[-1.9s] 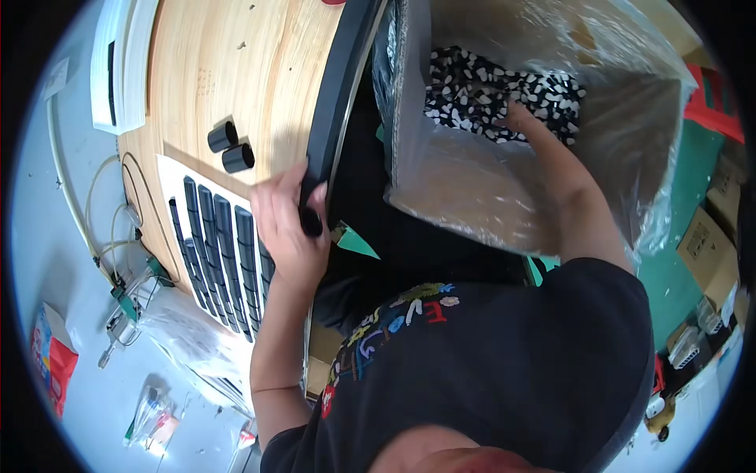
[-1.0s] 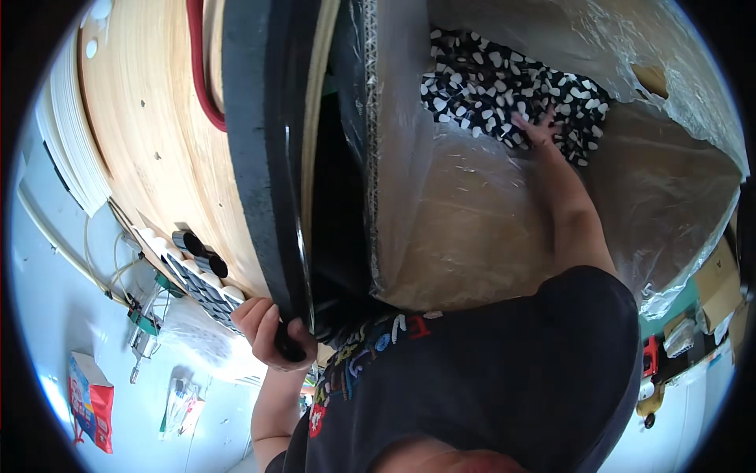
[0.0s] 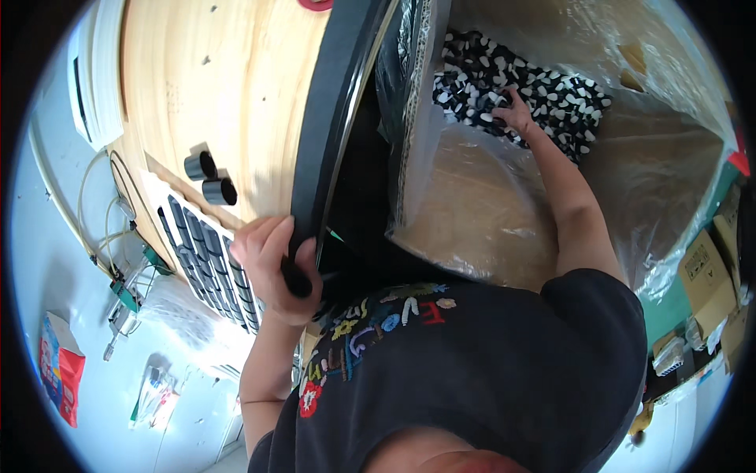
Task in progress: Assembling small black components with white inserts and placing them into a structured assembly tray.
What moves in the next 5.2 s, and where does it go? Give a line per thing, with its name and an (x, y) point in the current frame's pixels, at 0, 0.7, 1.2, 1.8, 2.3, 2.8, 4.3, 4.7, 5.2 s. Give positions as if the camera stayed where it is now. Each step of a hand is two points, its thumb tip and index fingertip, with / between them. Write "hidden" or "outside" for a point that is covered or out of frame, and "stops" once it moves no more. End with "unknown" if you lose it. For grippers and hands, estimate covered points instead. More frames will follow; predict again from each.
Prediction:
glossy black cap: (297, 279) (270, 294) (256, 302) (259, 295) (251, 309) (288, 358) (253, 337) (270, 340) (283, 343)
handful of black-and-white inserts: hidden (219, 124) (188, 180) (212, 156) stops
white insert with black base: hidden hidden hidden (242, 241) (254, 308) (294, 363) (268, 342) (273, 342) (286, 344)
left hand: (307, 238)/(288, 223) (320, 227)/(302, 221) (265, 311)/(264, 294) (263, 302)/(249, 283) (254, 316)/(242, 296) (290, 366)/(289, 355) (246, 344)/(243, 334) (245, 347)/(252, 330) (245, 335)/(264, 319)
right hand: (496, 114)/(502, 92) (227, 134)/(142, 39) (185, 195)/(140, 141) (258, 250)/(242, 235) (256, 319)/(246, 297) (218, 330)/(242, 322) (273, 337)/(249, 330) (278, 337)/(265, 328) (284, 347)/(272, 337)

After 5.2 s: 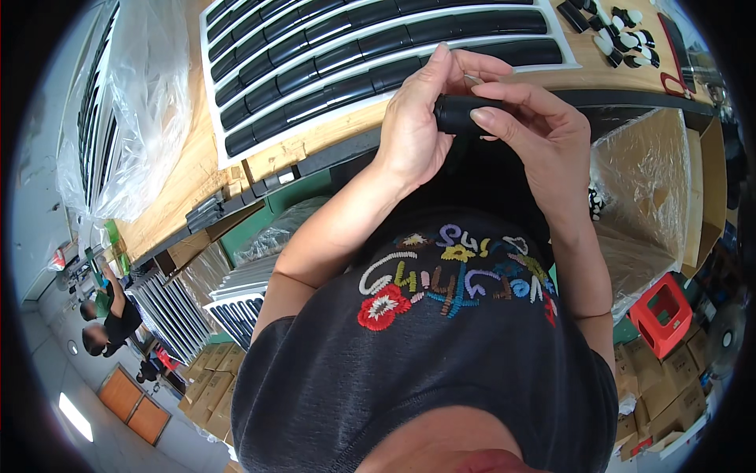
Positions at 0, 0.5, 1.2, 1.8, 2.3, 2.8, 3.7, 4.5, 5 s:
glossy black cap: (461, 115) (459, 119) (453, 121) (449, 130) (448, 132) (450, 125) (465, 133) (463, 133) (465, 139)
left hand: (433, 44)/(502, 73) (418, 50)/(499, 57) (452, 74)/(497, 46) (445, 63)/(494, 84) (443, 66)/(490, 108) (442, 54)/(483, 103) (449, 61)/(497, 96) (443, 57)/(497, 89) (456, 66)/(500, 92)
right hand: (483, 116)/(479, 91) (483, 121)/(482, 95) (480, 119)/(478, 94) (485, 126)/(477, 99) (479, 132)/(474, 105) (476, 129)/(475, 102) (475, 152)/(478, 111) (465, 154)/(469, 111) (467, 159)/(471, 115)

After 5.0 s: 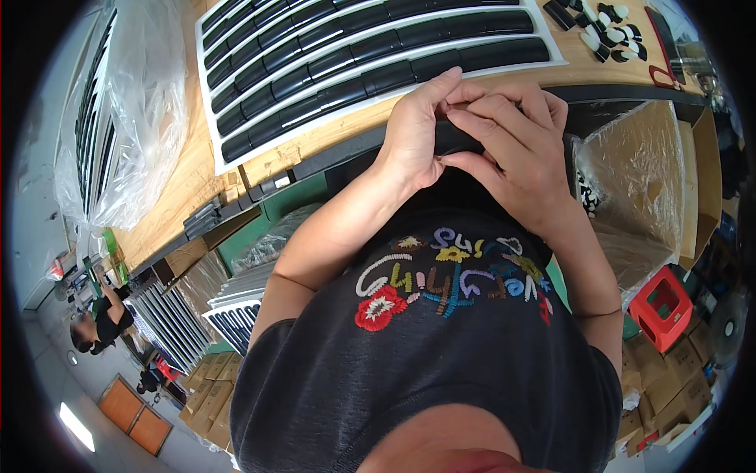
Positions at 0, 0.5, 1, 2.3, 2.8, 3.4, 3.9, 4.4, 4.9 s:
glossy black cap: (455, 137) (474, 54) outside hidden outside stops
glossy black cap: outside outside outside outside outside outside (580, 32) (561, 59) (535, 56)
white insert with black base: hidden hidden hidden hidden hidden (630, 56) (612, 56) (589, 76) (570, 69)
left hand: (446, 69)/(490, 92) (404, 13)/(455, 41) outside outside outside outside (579, 42)/(577, 28) (568, 59)/(563, 52) (536, 48)/(541, 43)
right hand: (458, 158)/(460, 115) (471, 83)/(481, 46) outside outside outside (630, 39)/(627, 41) (623, 66)/(631, 82) (591, 90)/(596, 105) (574, 78)/(584, 94)

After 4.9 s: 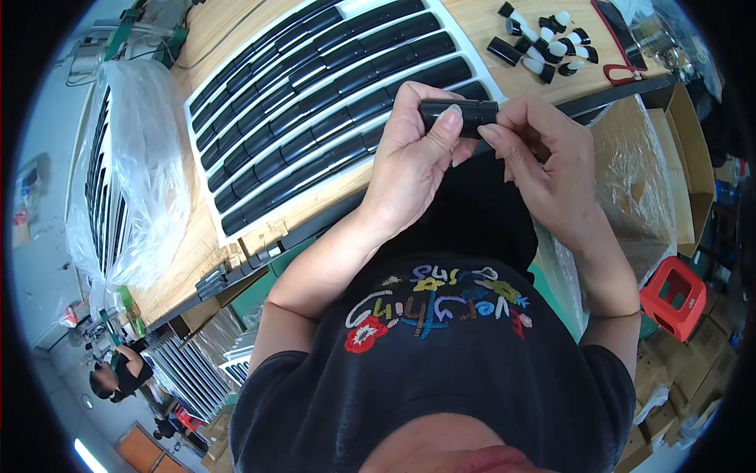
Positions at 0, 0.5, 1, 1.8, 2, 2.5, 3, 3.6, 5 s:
glossy black cap: (446, 116) (397, 84) (357, 3) (357, 3) (357, 3) (357, 3) (357, 3) (357, 3) hidden
glossy black cap: (504, 51) (504, 51) (504, 51) (485, 44) (470, 60) (467, 103) (438, 129) outside hidden
glossy black cap: outside outside outside outside outside outside outside outside (423, 108)
white insert with black base: (487, 115) (423, 74) hidden hidden hidden hidden hidden hidden hidden
white insert with black base: hidden hidden hidden (540, 58) (527, 70) (506, 100) (467, 126) hidden hidden
left hand: (448, 107)/(457, 96) (403, 82)/(403, 75) (384, 72)/(382, 58) (486, 55)/(483, 38) (475, 67)/(468, 55) (479, 105)/(475, 98) (446, 128)/(436, 123) (331, 14)/(338, 2) (452, 115)/(445, 92)
right hand: (491, 123)/(506, 134) (419, 86)/(448, 94) outside (548, 71)/(548, 54) (548, 78)/(543, 57) (517, 109)/(529, 101) (466, 138)/(495, 143) outside (485, 107)/(513, 111)

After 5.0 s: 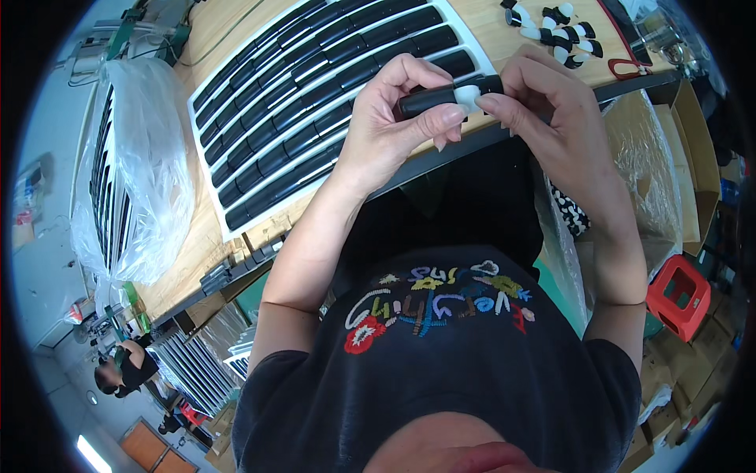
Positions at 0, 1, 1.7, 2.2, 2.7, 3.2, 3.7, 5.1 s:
glossy black cap: (426, 102) (462, 183) (386, 70) outside stops
glossy black cap: hidden hidden (298, 7) (314, 3) (317, 12) (367, 100) (391, 162) outside
glossy black cap: hidden hidden hidden hidden hidden (263, 32) hidden (382, 68)
white insert with black base: (478, 91) (482, 183) (399, 59) hidden hidden hidden hidden hidden
white insert with black base: outside outside outside outside outside (384, 91) (375, 167) hidden
left hand: (456, 109)/(449, 86) (437, 122)/(456, 151) (355, 36)/(370, 56) (318, 10)/(321, 1) (350, 11)/(331, 1) (401, 90)/(390, 79) (359, 112)/(379, 138) (381, 50)/(394, 53)
right hand: (489, 101)/(518, 106) (480, 64)/(404, 112) (408, 50)/(398, 49) outside outside (425, 103)/(453, 108) (410, 169)/(438, 179) (516, 21)/(514, 13)

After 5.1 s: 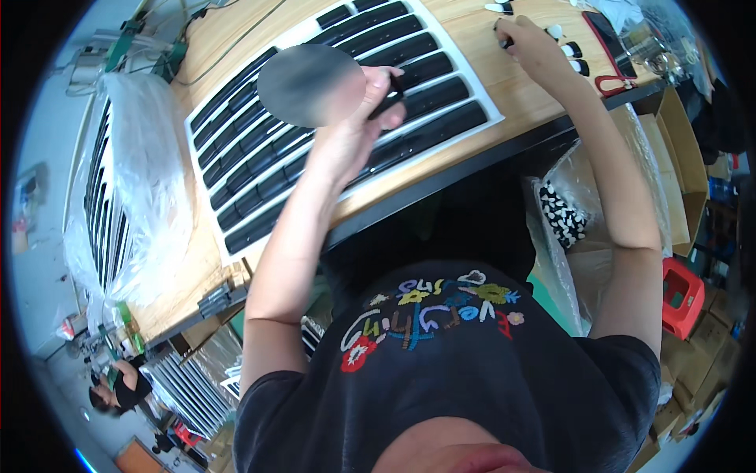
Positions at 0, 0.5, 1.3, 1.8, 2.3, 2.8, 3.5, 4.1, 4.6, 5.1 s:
glossy black cap: (385, 95) (400, 119) (384, 167) (365, 155) (307, 31) (301, 34) stops
glossy black cap: hidden hidden hidden hidden (276, 55) (282, 48) (371, 132) (358, 168) (361, 149) outside
white insert with black base: (506, 40) (428, 105) (411, 159) (381, 147) hidden hidden hidden hidden hidden hidden
white insert with black base: hidden hidden hidden hidden hidden hidden (415, 88) (383, 158) (380, 148) hidden
left hand: (385, 78)/(397, 80) (379, 96)/(400, 101) (372, 134)/(387, 150) (349, 121)/(357, 142) (269, 50)/(275, 39) (275, 37)/(265, 31) (369, 118)/(375, 119) (352, 156)/(360, 158) (359, 133)/(358, 138) (250, 69)/(253, 62)
right hand: (508, 44)/(507, 36) (448, 93)/(463, 106) (413, 161)/(434, 169) (373, 146)/(397, 154) (308, 17)/(325, 16) (523, 16)/(535, 21) (438, 76)/(454, 84) (393, 171)/(416, 171) (381, 150)/(404, 149) outside

